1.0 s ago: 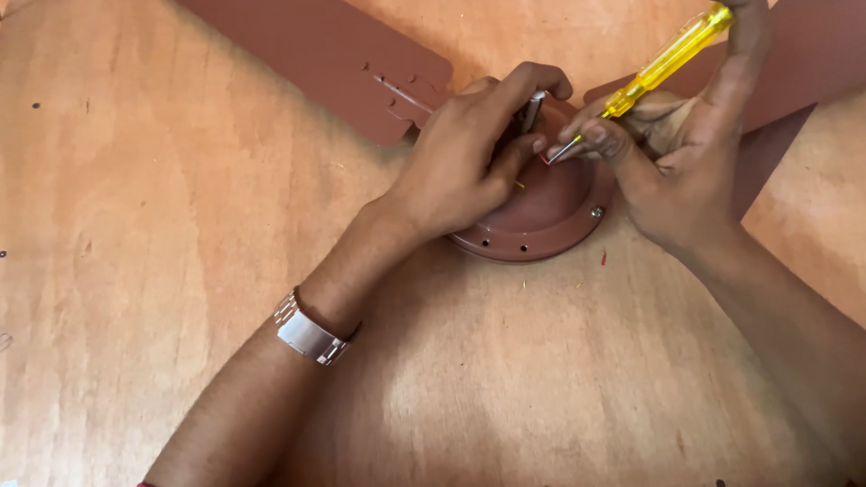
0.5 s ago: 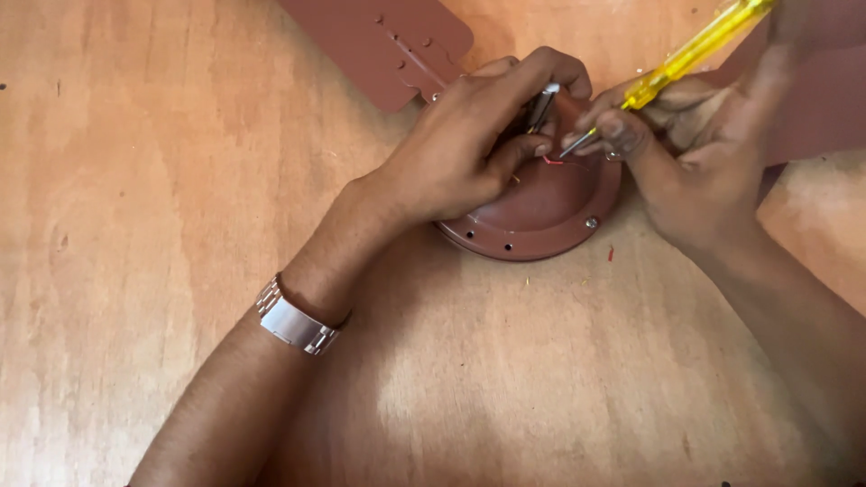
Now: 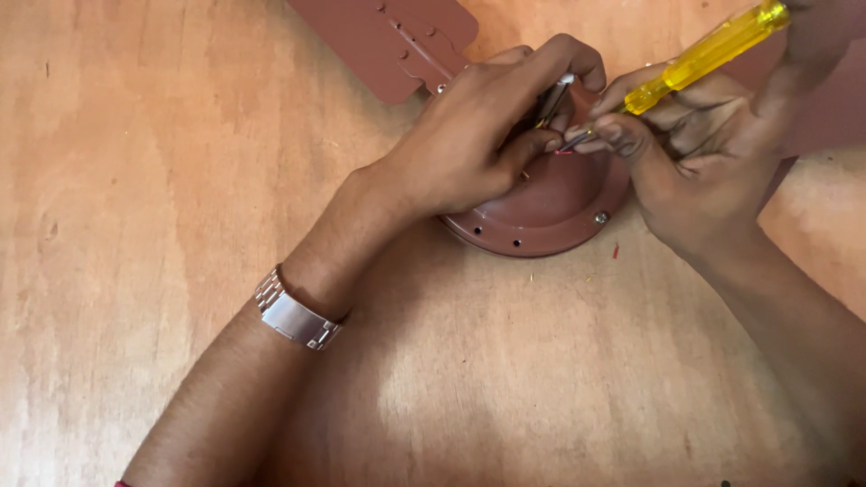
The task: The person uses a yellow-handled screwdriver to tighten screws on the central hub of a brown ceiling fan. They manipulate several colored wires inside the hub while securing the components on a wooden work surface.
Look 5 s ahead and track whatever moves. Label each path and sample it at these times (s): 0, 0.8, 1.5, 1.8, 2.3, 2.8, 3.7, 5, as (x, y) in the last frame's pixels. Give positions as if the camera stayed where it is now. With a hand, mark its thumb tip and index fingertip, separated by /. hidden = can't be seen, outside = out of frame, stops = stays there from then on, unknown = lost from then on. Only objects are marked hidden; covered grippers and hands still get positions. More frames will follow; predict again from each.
yellow-handled screwdriver: (674, 76) (663, 79) (618, 89) (582, 106) (623, 72) (631, 47) (684, 172) (643, 232)
brown ceiling fan: (539, 176) (535, 177) (532, 175) (531, 172) (532, 168) (530, 158) (550, 127) (550, 112)
yellow wire: (525, 172) (522, 174) (526, 161) (523, 152) (532, 133) (541, 120) (550, 96) (552, 90)
short red wire piece: (562, 153) (560, 155) (562, 157) (560, 155) hidden hidden (616, 158) (593, 199)
left hand: (543, 135)/(581, 87) (544, 139)/(588, 84) (534, 144)/(568, 94) (526, 140)/(573, 78) (536, 131)/(557, 94) (554, 120)/(579, 80) (546, 71)/(557, 41) (561, 114)/(554, 93)
right hand: (617, 110)/(793, 17) (614, 117)/outside (587, 118)/(672, 10) (564, 137)/(590, 55) (599, 114)/outside (596, 94)/outside (634, 192)/(642, 144) (633, 222)/(621, 188)

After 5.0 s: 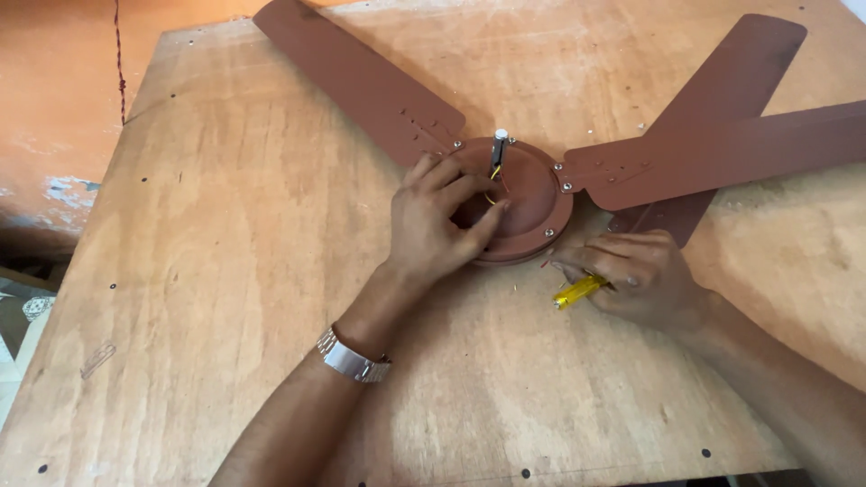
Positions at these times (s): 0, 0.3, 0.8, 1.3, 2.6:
yellow-handled screwdriver: (585, 288) (584, 286) (650, 206) (611, 198) (593, 163)
yellow wire: (490, 189) (496, 185) (493, 203) (496, 213) (505, 212)
left hand: (499, 205)/(492, 191) (483, 201)/(485, 193) (475, 234)/(484, 215) (473, 252)/(484, 230) (499, 198)/(496, 186)
right hand: (578, 280)/(559, 254) (578, 271)/(557, 252) (630, 210)/(620, 211) (590, 210)/(579, 197) (581, 176)/(614, 139)

